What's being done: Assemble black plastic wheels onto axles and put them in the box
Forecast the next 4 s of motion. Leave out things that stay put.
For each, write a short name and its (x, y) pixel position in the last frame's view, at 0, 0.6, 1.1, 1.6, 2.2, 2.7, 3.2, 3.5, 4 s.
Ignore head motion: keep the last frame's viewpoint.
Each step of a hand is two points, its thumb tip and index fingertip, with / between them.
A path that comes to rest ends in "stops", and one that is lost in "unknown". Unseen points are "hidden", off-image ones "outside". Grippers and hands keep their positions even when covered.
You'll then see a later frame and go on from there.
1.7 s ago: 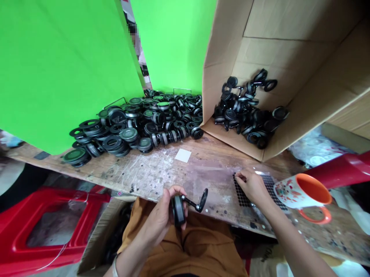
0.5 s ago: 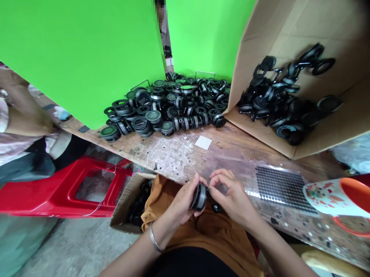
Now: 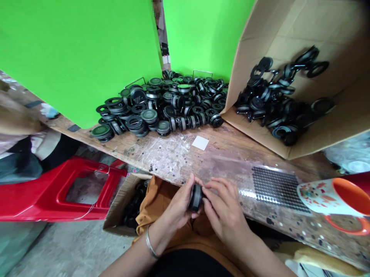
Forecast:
black plastic wheel assembly with hinged ring: (197, 198) (199, 194) (197, 191) (198, 194) (190, 187) (212, 199) (210, 187) (200, 186) (194, 189)
left hand: (195, 175)/(202, 186) (197, 170)/(206, 184) (190, 168)/(200, 181) (191, 172)/(200, 184) (181, 165)/(191, 175) (224, 216)/(223, 211) (200, 169)/(208, 178) (186, 166)/(199, 182) (178, 167)/(193, 182)
right hand: (209, 201)/(200, 191) (257, 169)/(254, 172) (242, 174)/(242, 176) (214, 192)/(212, 195) (211, 200)/(205, 184) (220, 200)/(219, 192) (258, 166)/(256, 169) (258, 167)/(258, 170) (210, 198)/(208, 203)

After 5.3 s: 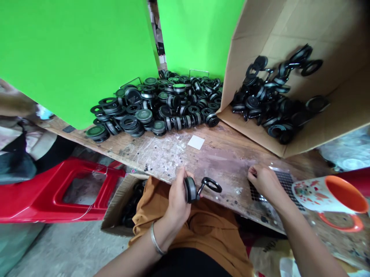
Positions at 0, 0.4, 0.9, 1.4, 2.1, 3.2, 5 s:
black plastic wheel assembly with hinged ring: (193, 189) (193, 192) (192, 196) (187, 192) (180, 178) (176, 178) (211, 143)
left hand: (186, 167)/(192, 180) (184, 169)/(192, 183) (186, 171)/(193, 185) (180, 170)/(188, 182) (191, 186)/(187, 165) (193, 182)/(184, 165) unknown
right hand: (251, 173)/(252, 177) (231, 181)/(230, 184) (208, 190)/(205, 189) (208, 195)/(199, 188) (184, 171)/(186, 170) (170, 155)/(171, 151) (214, 148)/(216, 140)

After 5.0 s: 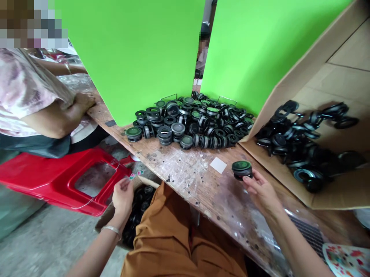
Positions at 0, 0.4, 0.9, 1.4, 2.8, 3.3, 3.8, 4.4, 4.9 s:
black plastic wheel assembly with hinged ring: (242, 170) (218, 197) (211, 196) (197, 131) (200, 146) stops
black plastic wheel assembly with hinged ring: hidden hidden hidden hidden (224, 206) (213, 228) (216, 223) (219, 207) (214, 208)
right hand: (244, 177)/(244, 168) (226, 194)/(217, 199) (222, 200)/(216, 210) (229, 207)/(229, 218) (250, 217)/(246, 227) (220, 247)/(233, 243) (215, 230)/(231, 243) (283, 220)/(277, 221) (275, 219)/(278, 222)

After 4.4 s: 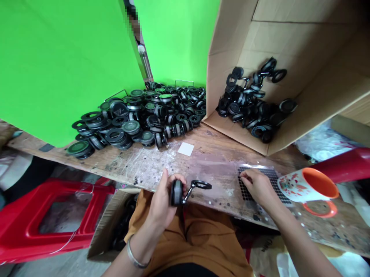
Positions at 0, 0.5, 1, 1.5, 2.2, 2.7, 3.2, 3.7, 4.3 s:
black plastic wheel assembly with hinged ring: (179, 192) (176, 194) (179, 198) (177, 197) (183, 197) (185, 202) (186, 204) (183, 199) (204, 207)
left hand: (168, 170)/(184, 184) (170, 172)/(179, 185) (172, 176)/(181, 190) (172, 177)/(179, 190) (179, 177)/(185, 189) (182, 179)/(189, 194) (183, 182)/(189, 197) (181, 178)/(186, 191) (216, 220)/(214, 202)
right hand: (245, 177)/(242, 180) (241, 178)/(242, 181) (189, 206)/(189, 211) (192, 224)/(179, 207) (243, 180)/(242, 184) (210, 193)/(208, 196) (199, 195)/(197, 195) (205, 204)/(195, 192) (235, 187)/(231, 197)

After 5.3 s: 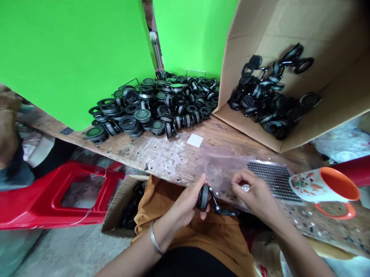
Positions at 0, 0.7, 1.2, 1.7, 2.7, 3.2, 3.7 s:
black plastic wheel assembly with hinged ring: (206, 198) (205, 198) (205, 193) (200, 188) (198, 188) (192, 186) (184, 169)
left hand: (204, 174)/(211, 188) (205, 175)/(212, 189) (205, 171)/(212, 183) (197, 168)/(203, 177) (192, 171)/(197, 179) (187, 166)/(199, 175) (193, 174)/(188, 164)
right hand: (235, 183)/(236, 188) (217, 194)/(208, 193) (254, 178)/(252, 182) (246, 181)/(246, 184) (207, 200)/(199, 189) (211, 181)/(216, 196) (176, 156)/(186, 162)

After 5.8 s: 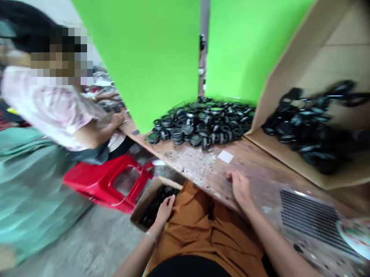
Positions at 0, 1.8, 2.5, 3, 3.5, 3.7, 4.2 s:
black plastic wheel assembly with hinged ring: hidden (263, 154) (234, 180) (242, 186) (235, 187) (235, 188) (234, 193)
left hand: (175, 195)/(175, 198) (214, 219)/(216, 212) (246, 182)/(238, 173) (251, 189)/(243, 180) (233, 167)/(238, 179) (232, 167)/(238, 181) (234, 171)/(239, 184)
right hand: (234, 171)/(227, 177) (272, 161)/(268, 156) (250, 174)/(249, 170) (276, 183)/(266, 177) (287, 209)/(283, 212) (288, 211)/(286, 213) (272, 202)/(273, 206)

